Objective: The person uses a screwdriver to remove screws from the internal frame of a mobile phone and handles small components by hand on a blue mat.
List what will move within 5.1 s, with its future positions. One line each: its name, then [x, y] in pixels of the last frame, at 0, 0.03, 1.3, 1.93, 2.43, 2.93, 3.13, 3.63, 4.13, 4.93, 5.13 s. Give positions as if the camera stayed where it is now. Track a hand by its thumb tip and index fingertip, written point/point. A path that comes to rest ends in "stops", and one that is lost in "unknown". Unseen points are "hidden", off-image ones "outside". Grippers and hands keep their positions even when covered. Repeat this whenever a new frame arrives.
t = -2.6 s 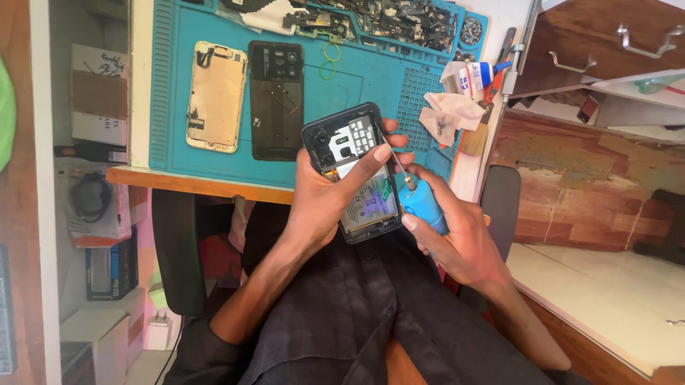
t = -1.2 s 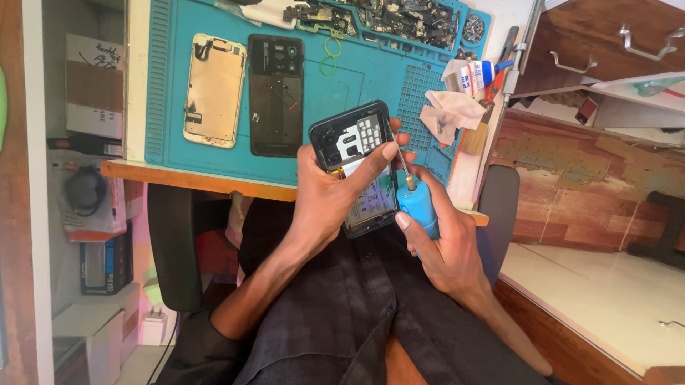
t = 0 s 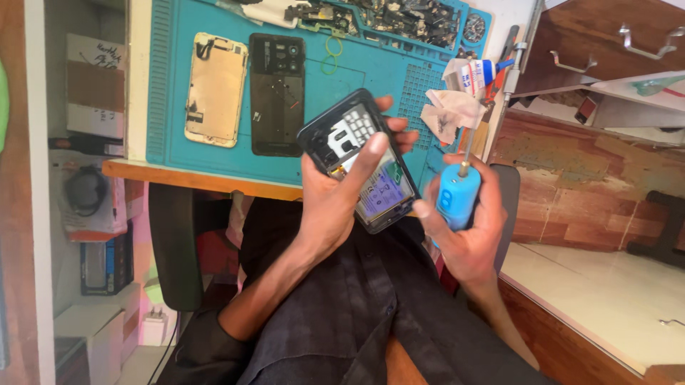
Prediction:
opened black phone with exposed battery: [360, 161] [359, 161] [323, 94] [303, 93] [291, 96] [317, 109] [311, 103] [315, 106] [312, 105] stops
blue electric screwdriver: [457, 196] [456, 193] [409, 257] [403, 257] [391, 256] [385, 254] [395, 254] [380, 249] stops
left hand: [378, 141]/[385, 104] [367, 141]/[384, 102] [242, 61]/[340, 8] [222, 80]/[315, 9] [212, 90]/[314, 41] [231, 90]/[304, 18] [214, 96]/[318, 13] [220, 112]/[308, 52] [217, 112]/[257, 24] [214, 108]/[265, 24] [215, 106]/[260, 22]
right hand: [420, 204]/[446, 160] [417, 205]/[446, 160] [400, 275]/[363, 225] [385, 266]/[356, 229] [378, 264]/[345, 230] [375, 271]/[345, 236] [385, 273]/[353, 232] [370, 258]/[344, 223] stops

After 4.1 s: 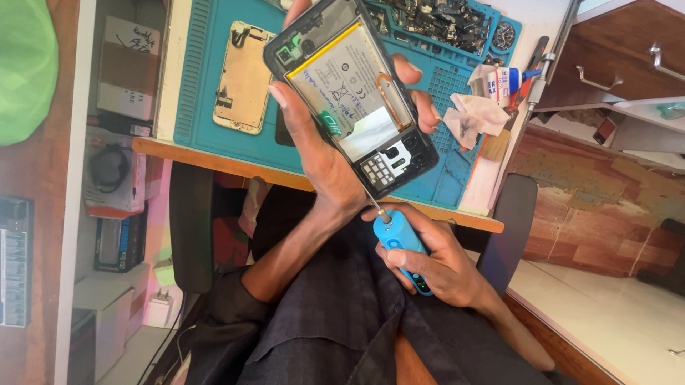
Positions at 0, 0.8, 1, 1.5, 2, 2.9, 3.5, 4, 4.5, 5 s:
opened black phone with exposed battery: [352, 95] [349, 95] [347, 94] [356, 97] [357, 99] [367, 113] [365, 109] [368, 116] [368, 116] [370, 121]
blue electric screwdriver: [401, 244] [402, 246] [402, 246] [403, 245] [402, 243] [420, 250] [409, 244] [406, 243] stops
left hand: [262, 94]/[308, 13] [259, 90]/[315, 13] [259, 89]/[309, 12] [272, 84]/[332, 9] [276, 90]/[338, 16] [270, 62]/[351, 16] [260, 72]/[364, 13] [264, 80]/[371, 21] [263, 86]/[368, 24] [270, 92]/[373, 30]
right hand: [391, 250]/[368, 216] [391, 254]/[370, 218] [392, 255]/[371, 219] [392, 252]/[371, 217] [392, 249]/[370, 215] [410, 260]/[378, 214] [398, 249]/[371, 214] stops

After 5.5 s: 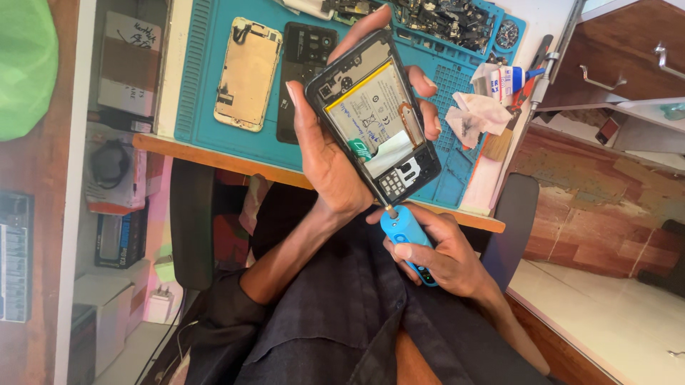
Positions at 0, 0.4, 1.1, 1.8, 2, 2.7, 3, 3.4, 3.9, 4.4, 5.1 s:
opened black phone with exposed battery: [372, 119] [374, 123] [382, 129] [367, 218] [370, 193] [322, 111] stops
blue electric screwdriver: [407, 237] [407, 237] [411, 234] [468, 176] [483, 169] [439, 210] [437, 221] [427, 225] [436, 229] [430, 224] [438, 214]
left hand: [281, 89]/[376, 30] [288, 96]/[383, 40] [304, 99]/[399, 46] [396, 134]/[439, 125] [359, 155]/[421, 120] [377, 127]/[359, 79] [373, 131]/[365, 86] [376, 131]/[372, 89] [370, 135]/[362, 87] [388, 153]/[371, 94] [391, 153]/[373, 91]
right hand: [396, 246]/[374, 222] [395, 247]/[374, 222] [399, 245]/[385, 229] [434, 200]/[443, 160] [445, 185]/[463, 144] [419, 217]/[417, 189] [418, 230]/[411, 189] [408, 232]/[401, 194] [418, 238]/[407, 206] [414, 230]/[400, 197] [419, 223]/[408, 191]

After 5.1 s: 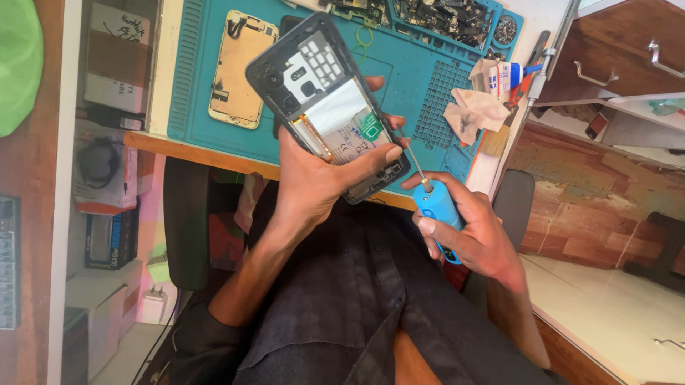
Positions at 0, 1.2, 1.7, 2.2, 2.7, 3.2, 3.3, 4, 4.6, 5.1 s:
opened black phone with exposed battery: [327, 109] [343, 116] [343, 119] [349, 120] [350, 121] [347, 121] [348, 122] [357, 127] [355, 122] [359, 127]
blue electric screwdriver: [439, 212] [433, 208] [428, 205] [429, 204] [433, 203] [426, 203] [427, 205] [441, 208] [437, 212] [443, 206]
left hand: [393, 150]/[374, 87] [403, 160]/[388, 101] [404, 159]/[388, 106] [408, 165]/[397, 109] [409, 168]/[397, 110] [403, 164]/[390, 112] [403, 164]/[390, 112] [412, 160]/[403, 118] [400, 150]/[398, 111] [403, 155]/[407, 114]
right hand: [420, 222]/[408, 189] [416, 216]/[409, 183] [412, 210]/[406, 179] [411, 212]/[408, 176] [415, 211]/[411, 177] [409, 212]/[405, 179] [409, 214]/[406, 181] [423, 219]/[419, 181] [421, 221]/[416, 187] [426, 214]/[421, 176]

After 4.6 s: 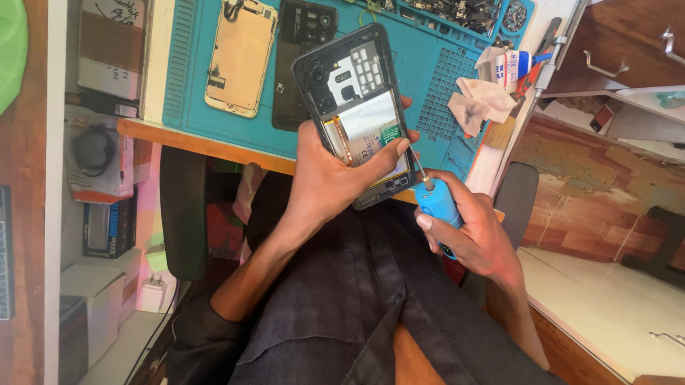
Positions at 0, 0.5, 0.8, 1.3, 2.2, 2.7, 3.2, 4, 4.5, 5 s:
opened black phone with exposed battery: [355, 115] [359, 122] [363, 124] [366, 123] [373, 126] [365, 114] [342, 98] stops
blue electric screwdriver: [439, 209] [445, 202] [441, 202] [438, 201] [436, 198] [452, 205] [444, 230] [438, 233] stops
left hand: [402, 145]/[400, 104] [406, 151]/[410, 108] [405, 151]/[412, 106] [404, 153]/[412, 112] [405, 156]/[415, 117] [408, 152]/[409, 99] [385, 116]/[381, 67] [382, 117]/[380, 75] [383, 124]/[385, 80] [384, 125]/[389, 79]
right hand: [422, 218]/[418, 183] [427, 210]/[423, 172] [423, 209]/[418, 172] [420, 206]/[418, 170] [418, 201]/[415, 163] [431, 210]/[431, 167] [426, 237]/[416, 189] [422, 239]/[410, 199] [420, 240]/[407, 200] [419, 242]/[405, 201]

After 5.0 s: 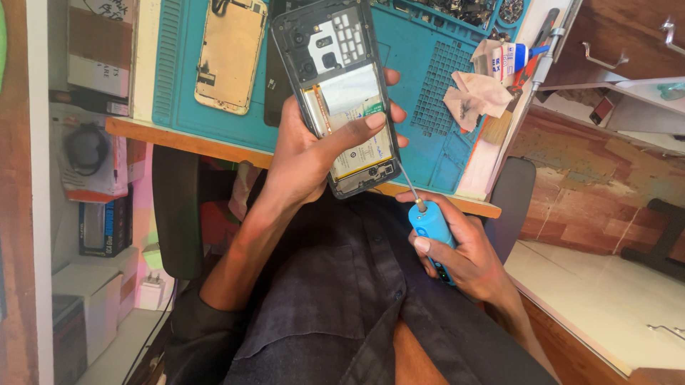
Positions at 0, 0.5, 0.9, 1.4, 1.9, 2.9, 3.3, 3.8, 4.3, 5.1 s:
opened black phone with exposed battery: [336, 97] [340, 98] [346, 101] [352, 105] [354, 109] [391, 81] [386, 85] stops
blue electric screwdriver: [432, 232] [434, 231] [435, 231] [434, 228] [432, 227] [454, 185] [452, 179] [414, 191] [416, 209] [437, 206]
left hand: [380, 122]/[384, 74] [382, 123]/[388, 76] [388, 128]/[395, 81] [391, 133]/[397, 87] [391, 139]/[401, 94] [402, 85]/[362, 31] [397, 106]/[374, 67] [420, 105]/[438, 118] [396, 121]/[414, 130] [365, 95]/[396, 105]
right hand: [416, 239]/[402, 198] [419, 237]/[407, 196] [419, 236]/[407, 194] [419, 234]/[407, 193] [417, 230]/[410, 191] [468, 166]/[440, 133] [472, 151]/[439, 141] [422, 175]/[414, 132] [432, 195]/[407, 158] [427, 212]/[410, 191]

